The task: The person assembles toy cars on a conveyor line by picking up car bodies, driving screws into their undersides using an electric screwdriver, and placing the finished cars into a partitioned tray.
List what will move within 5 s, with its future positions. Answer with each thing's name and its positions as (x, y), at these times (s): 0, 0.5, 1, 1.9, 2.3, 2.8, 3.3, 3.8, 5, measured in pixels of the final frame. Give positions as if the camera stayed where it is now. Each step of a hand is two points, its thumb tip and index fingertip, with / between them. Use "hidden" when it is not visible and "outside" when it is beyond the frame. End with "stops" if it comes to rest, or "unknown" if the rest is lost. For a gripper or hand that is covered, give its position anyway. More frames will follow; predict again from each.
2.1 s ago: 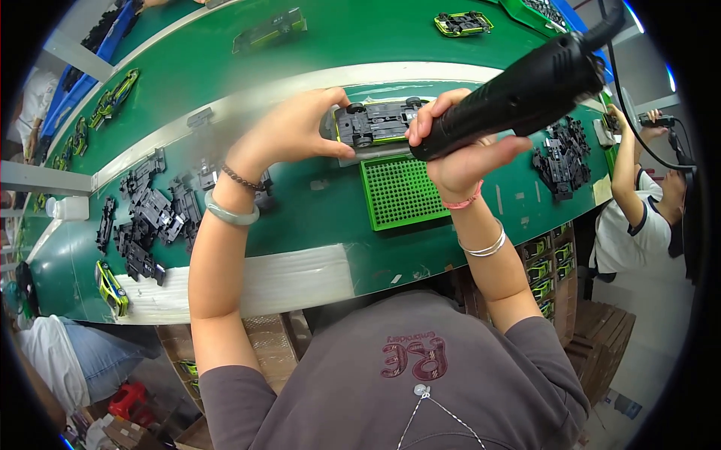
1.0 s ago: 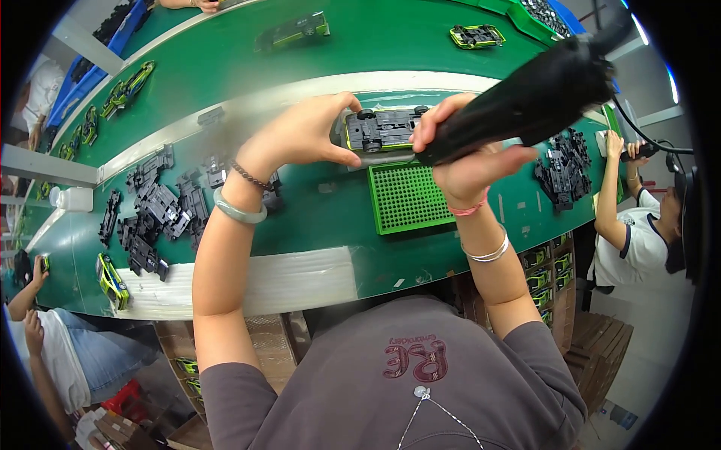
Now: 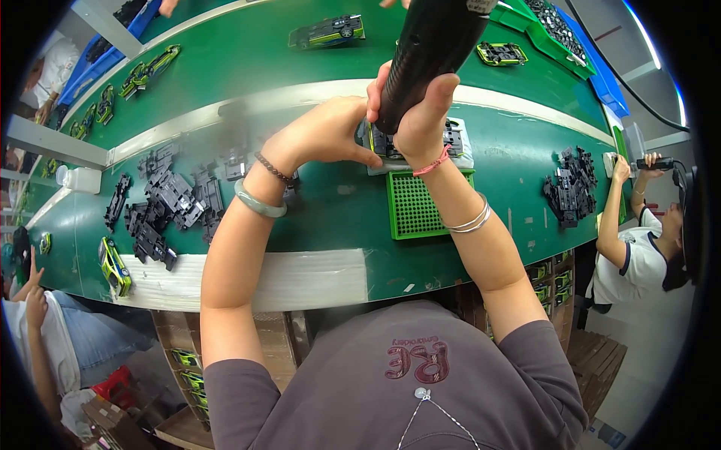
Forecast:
black electric screwdriver: (430, 54) (428, 45) (568, 148) (552, 161) (556, 161) (552, 140) (564, 160) (548, 155) (539, 156)
lime green toy car: (408, 141) (410, 139) (395, 116) (237, 41) (251, 32) (98, 258) hidden hidden hidden
lime green toy car: hidden hidden hidden outside outside outside hidden hidden (258, 41)
left hand: (377, 163)/(375, 123) (378, 166)/(377, 126) (385, 124)/(386, 80) (250, 20)/(242, 13) (250, 45)/(240, 26) (121, 268)/(92, 271) (180, 302)/(180, 313) (96, 315)/(93, 322) (252, 59)/(250, 25)
right hand: (457, 74)/(377, 91) (453, 74)/(379, 97) (578, 185)/(529, 135) (566, 193)/(525, 155) (566, 193)/(525, 154) (566, 166)/(524, 129) (569, 188)/(531, 150) (552, 191)/(513, 150) (541, 189)/(502, 155)

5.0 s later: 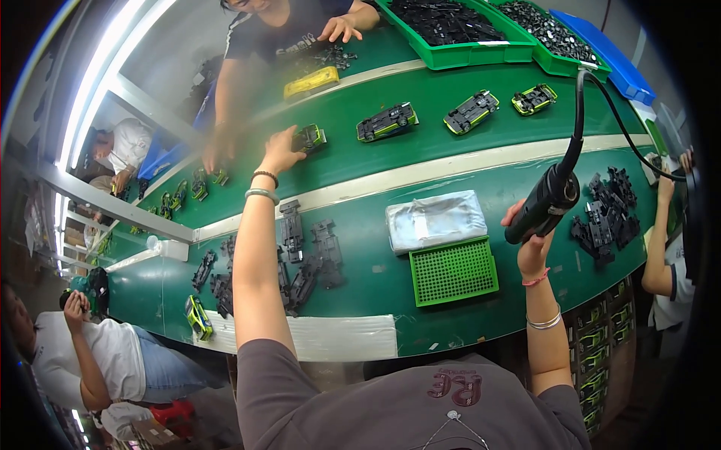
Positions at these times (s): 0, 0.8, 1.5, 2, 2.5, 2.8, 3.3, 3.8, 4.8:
lime green toy car: (305, 138) (437, 210) (433, 212) (433, 212) (433, 212) (433, 212) (433, 212) (436, 212) (439, 213)
black plastic car chassis plate: (292, 229) (292, 229) (292, 229) (260, 240) (401, 203) (412, 218) (414, 211) (437, 213) (447, 213)
left hand: (303, 156)/(294, 126) (430, 233)/(437, 174) (273, 222)/(292, 203) (252, 251)/(254, 226) (392, 228)/(381, 196) (401, 238)/(390, 206) (404, 232)/(391, 200) (427, 232)/(428, 202) (428, 236)/(444, 215)

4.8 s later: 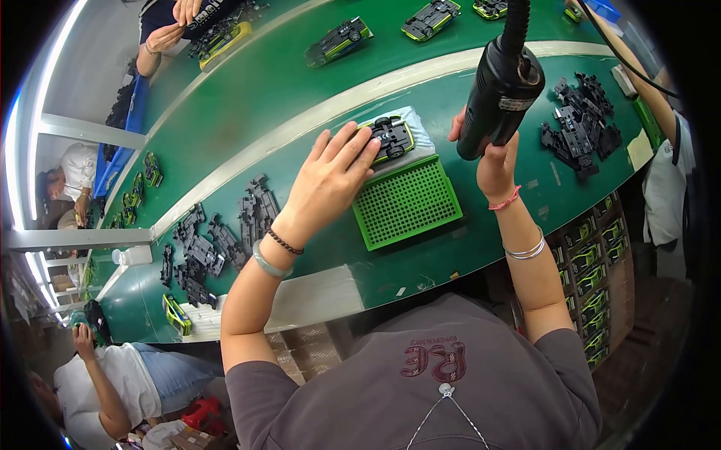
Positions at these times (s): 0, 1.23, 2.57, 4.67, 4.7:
black electric screwdriver: (499, 99) (473, 138) (431, 52) (515, 118) (500, 106)
lime green toy car: (379, 142) hidden (390, 137) (360, 148) (360, 148)
black plastic car chassis plate: (381, 139) hidden (387, 136) (359, 147) (359, 147)
right hand: (490, 143)/(461, 121) (506, 206)/(409, 169) (471, 64)/(396, 74) (580, 199)/(422, 137) (595, 187)/(417, 122)

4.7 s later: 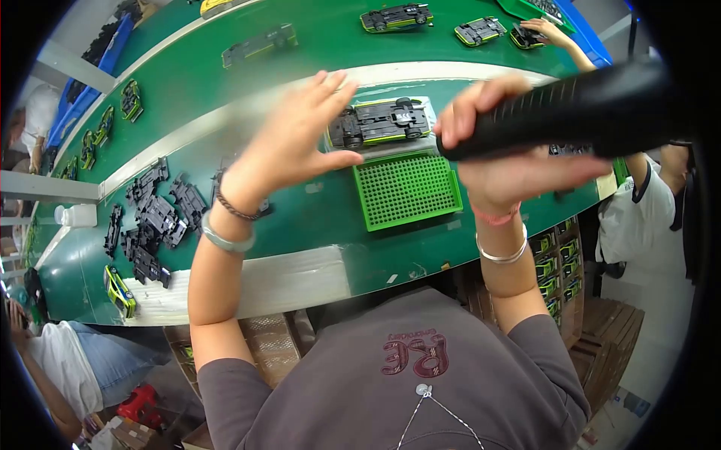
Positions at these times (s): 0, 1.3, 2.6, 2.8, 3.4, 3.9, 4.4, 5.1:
black electric screwdriver: (554, 115) (352, 35) (531, 135) (531, 139) (529, 131) (528, 112) (534, 130) (534, 143)
lime green toy car: (379, 123) (371, 124) (176, 100) (239, 38) (170, 103) (164, 379) hidden hidden
left hand: (353, 153)/(355, 84) (335, 155)/(326, 117) (199, 79)/(188, 74) (239, 22)/(239, 16) (177, 102)/(162, 86) (160, 378)/(157, 381) (182, 323)/(183, 327) (277, 51)/(268, 31)
right hand: (604, 191)/(486, 106) (383, 56)/(319, 86) (544, 173)/(494, 134) (544, 175)/(493, 139) (544, 164)/(494, 126) (548, 139)/(493, 108) (542, 163)/(501, 123) (538, 185)/(493, 140)

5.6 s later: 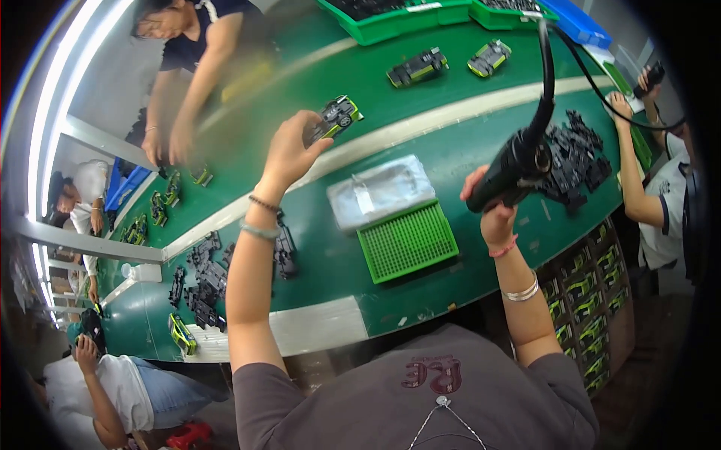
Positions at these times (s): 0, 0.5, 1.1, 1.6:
black electric screwdriver: (509, 171) (517, 160) (472, 189) (456, 198)
lime green toy car: (332, 119) (380, 190) stops
left hand: (330, 142)/(319, 120) (372, 209)/(371, 186) stops
right hand: (507, 215)/(471, 182) (525, 203)/(476, 171) (504, 249)/(410, 218) (472, 246)/(400, 222)

